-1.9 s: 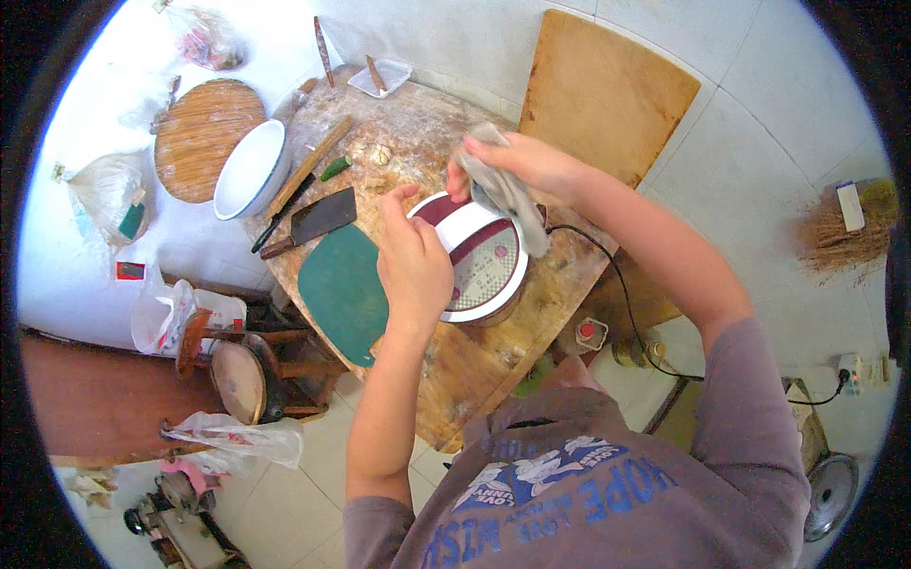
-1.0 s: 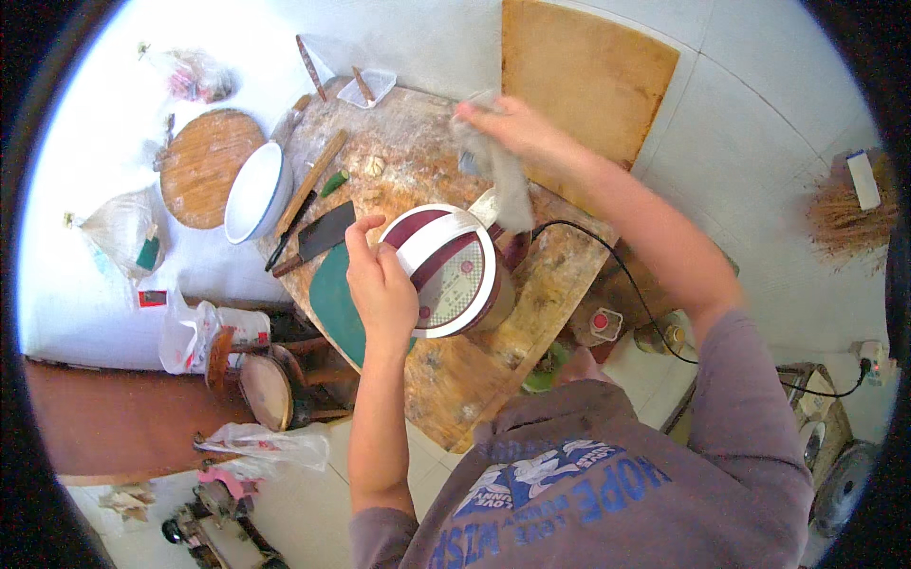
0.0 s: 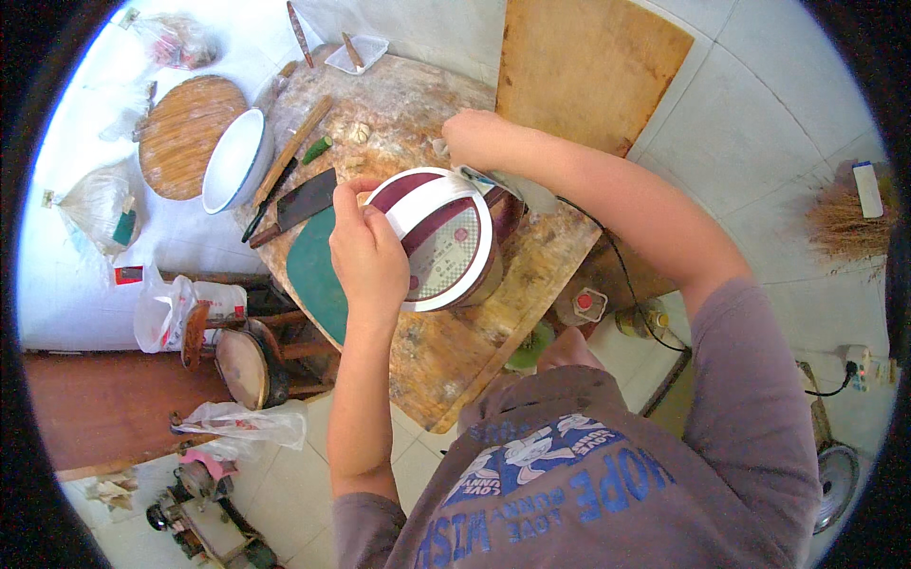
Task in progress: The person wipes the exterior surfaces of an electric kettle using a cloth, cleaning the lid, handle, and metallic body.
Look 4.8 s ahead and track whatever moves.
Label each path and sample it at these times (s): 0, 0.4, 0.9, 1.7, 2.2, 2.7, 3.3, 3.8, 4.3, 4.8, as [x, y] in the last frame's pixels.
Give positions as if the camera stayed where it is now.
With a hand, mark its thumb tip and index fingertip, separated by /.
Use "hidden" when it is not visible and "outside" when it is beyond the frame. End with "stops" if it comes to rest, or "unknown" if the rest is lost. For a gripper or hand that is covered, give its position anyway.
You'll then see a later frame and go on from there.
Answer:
grey cleaning cloth: [444, 148] [474, 137] [446, 217] [479, 340] [382, 196] [368, 197] [389, 297] [466, 294] [430, 301] [406, 297]
left hand: [366, 210]/[371, 186] [368, 207]/[371, 184] [371, 207]/[379, 188] [490, 347]/[464, 278] [383, 229]/[407, 202] [356, 228]/[377, 208] [393, 305]/[375, 284] [451, 308]/[438, 290] [435, 317]/[424, 290] [416, 305]/[405, 286]
right hand: [459, 155]/[461, 150] [466, 142]/[453, 121] [490, 241]/[444, 221] [514, 408]/[493, 317] [542, 304]/[537, 287] [419, 220]/[408, 195] [352, 219]/[390, 213] [354, 218]/[387, 212] [358, 242]/[383, 230] [368, 229]/[383, 221]

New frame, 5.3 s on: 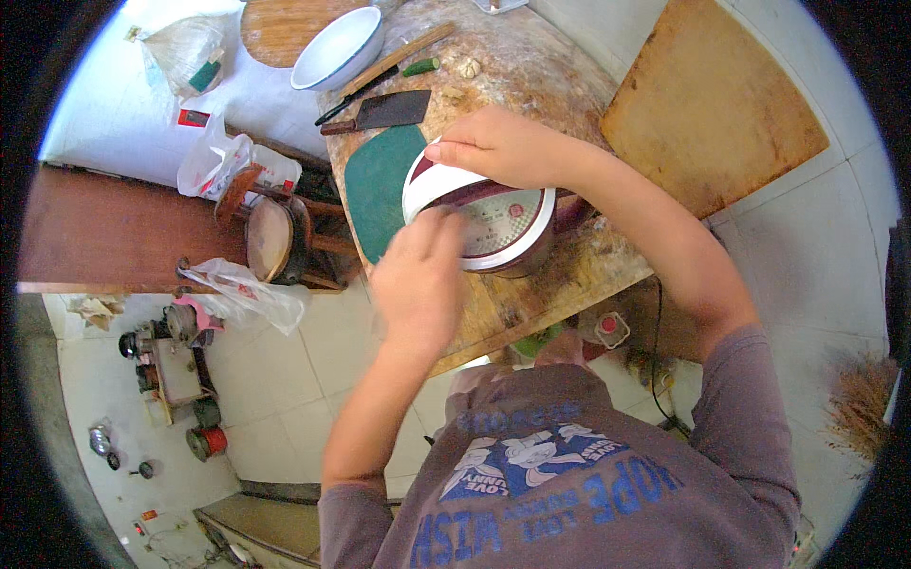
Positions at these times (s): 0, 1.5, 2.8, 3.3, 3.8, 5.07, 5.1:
grey cleaning cloth: [463, 225] [474, 257] [482, 245] [526, 209] [539, 233] [470, 254] [472, 251]
left hand: [462, 242]/[464, 219] [463, 264]/[482, 238] [468, 267]/[484, 238] [493, 258]/[521, 233] [508, 255]/[539, 233] [458, 261]/[476, 242] [466, 255]/[486, 236]
right hand: [435, 158]/[443, 161] [434, 164]/[442, 167] [438, 166]/[448, 170] [435, 165]/[439, 169] [437, 163]/[463, 171] stops

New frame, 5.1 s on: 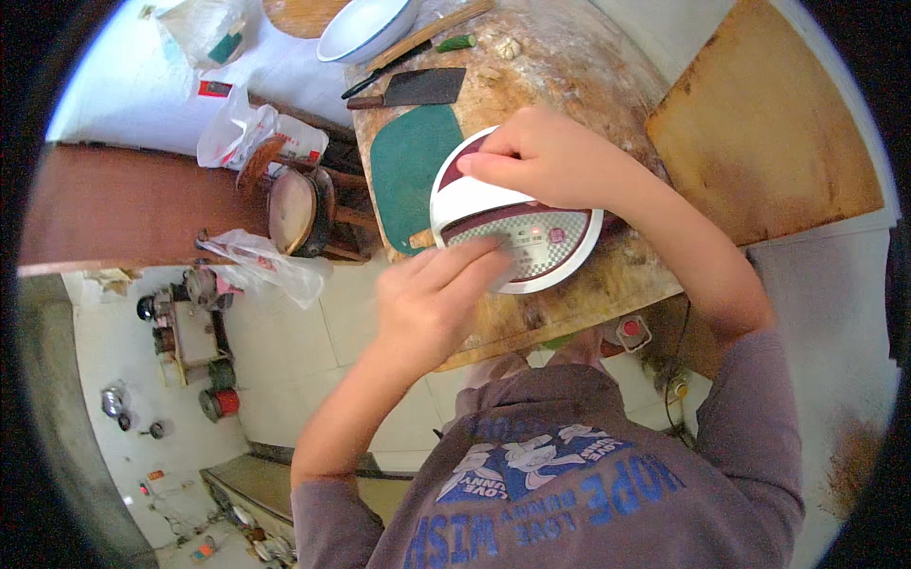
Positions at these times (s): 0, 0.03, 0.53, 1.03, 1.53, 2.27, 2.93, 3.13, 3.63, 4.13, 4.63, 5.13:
grey cleaning cloth: [500, 266] [502, 264] [534, 227] [503, 241] [490, 255] [417, 329] [498, 282] [500, 205] [431, 305] [447, 249] [449, 196] [397, 164]
left hand: [486, 272]/[508, 254] [495, 267]/[518, 250] [499, 263]/[531, 242] [491, 274]/[515, 241] [478, 257]/[492, 227] [518, 277]/[535, 251] [586, 250]/[600, 225] [502, 248]/[510, 226] [377, 251]/[400, 243] [447, 221]/[439, 210] [455, 194]/[458, 177] [362, 109]/[380, 107]
right hand: [468, 167]/[503, 175] [470, 166]/[505, 174] [475, 161]/[525, 172] [477, 159]/[522, 173] [479, 157]/[512, 175] [479, 158]/[518, 175] [488, 152]/[525, 168] [485, 154]/[515, 171] [485, 152]/[521, 174] [492, 155]/[531, 177] [496, 163]/[530, 179] [508, 149]/[538, 173]

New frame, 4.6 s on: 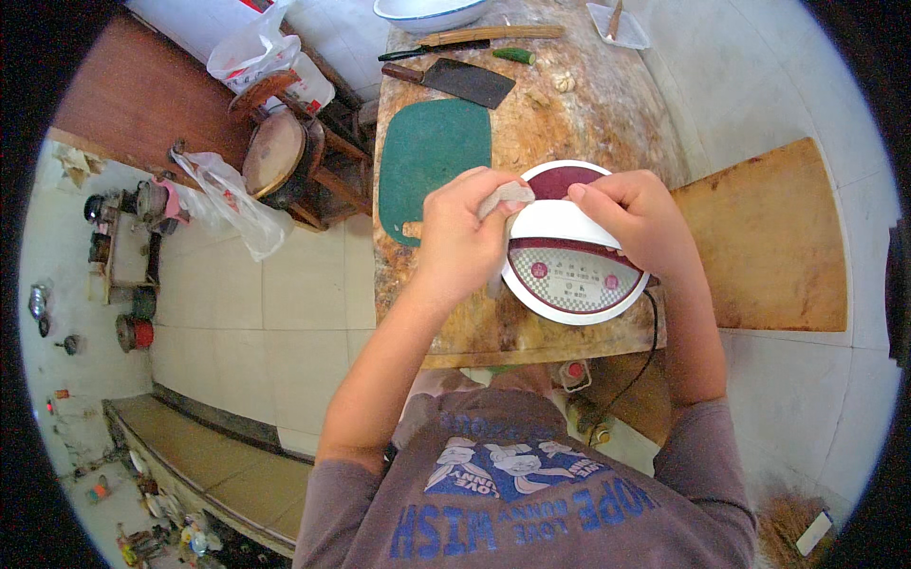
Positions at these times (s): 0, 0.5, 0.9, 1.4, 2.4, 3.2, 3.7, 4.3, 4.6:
grey cleaning cloth: [504, 203] [458, 149] [502, 198] [511, 229] [498, 220] [520, 202] [553, 188] [565, 183] [490, 205]
left hand: [512, 204]/[520, 189] [453, 79]/[467, 86] [503, 203]/[500, 194] [523, 244]/[543, 180] [508, 238]/[539, 192] [529, 205]/[551, 192] [539, 192]/[553, 180] [553, 191]/[560, 185] [507, 208]/[522, 185]
right hand: [572, 193]/[585, 218] [584, 185]/[593, 215] [587, 191]/[585, 213] [585, 198]/[585, 214] [597, 198]/[602, 216] [599, 192]/[617, 217] [600, 195]/[614, 222] [599, 192]/[621, 221] [605, 191]/[626, 222]

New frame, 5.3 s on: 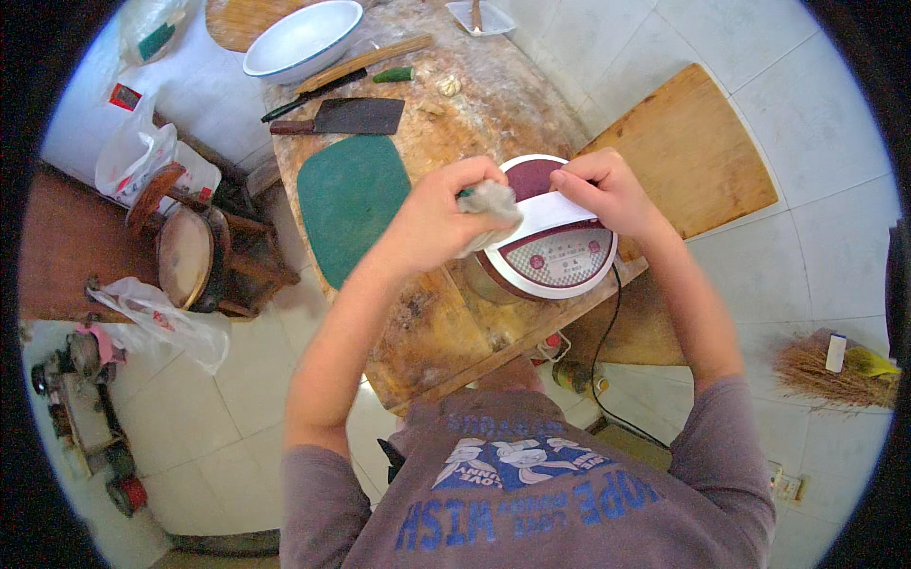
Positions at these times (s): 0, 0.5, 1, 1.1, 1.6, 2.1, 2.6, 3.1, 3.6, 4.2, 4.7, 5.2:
grey cleaning cloth: [490, 213] [497, 252] [447, 188] [437, 218] [458, 265] [487, 229] [474, 283] [512, 257] [421, 284] [478, 197] [484, 203] [523, 189]
left hand: [502, 225]/[497, 207] [492, 252]/[497, 241] [471, 179]/[463, 170] [459, 202]/[449, 187] [475, 255]/[454, 240] [488, 241]/[470, 215] [469, 271]/[447, 262] [533, 293]/[505, 253] [439, 323]/[423, 320] [463, 200]/[465, 183] [491, 197]/[491, 189] [521, 185]/[529, 174]
right hand: [550, 180]/[570, 201] [553, 179]/[577, 200] [556, 172]/[580, 196] [555, 172]/[579, 196] [547, 181]/[574, 200] [536, 176]/[554, 189] [530, 172]/[550, 185] [530, 178]/[536, 189] [526, 179]/[538, 190] [550, 158]/[544, 169] [576, 160]/[580, 185] [580, 159]/[586, 188]

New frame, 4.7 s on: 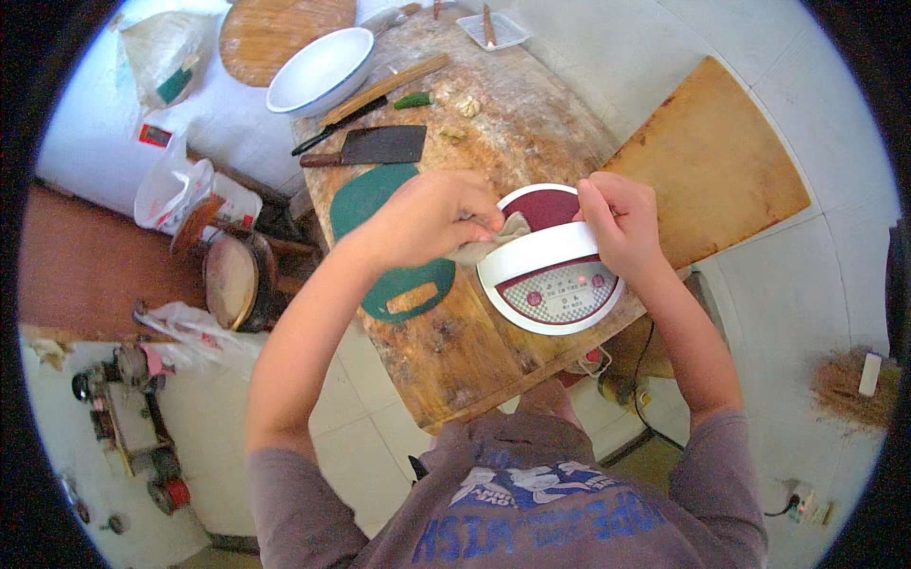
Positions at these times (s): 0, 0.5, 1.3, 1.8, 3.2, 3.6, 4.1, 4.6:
grey cleaning cloth: [491, 238] [532, 219] [507, 220] [581, 167] [689, 280] [588, 240] [555, 239] [631, 226]
maroon and white electric kettle: [548, 259] [557, 258] [548, 259] [551, 262] [591, 269] [558, 261] stops
left hand: [498, 231]/[498, 223] [529, 215]/[538, 202] [506, 221]/[504, 206] [579, 191]/[579, 178] [569, 267]/[573, 240] [565, 204]/[550, 213] [555, 197]/[537, 211] [558, 197]/[536, 214]
right hand: [580, 186]/[589, 211] [584, 184]/[596, 213] [557, 194]/[569, 220] [555, 196]/[570, 218] [712, 275]/[687, 257] [581, 247]/[569, 211] [542, 194]/[549, 198] [627, 214]/[604, 181]

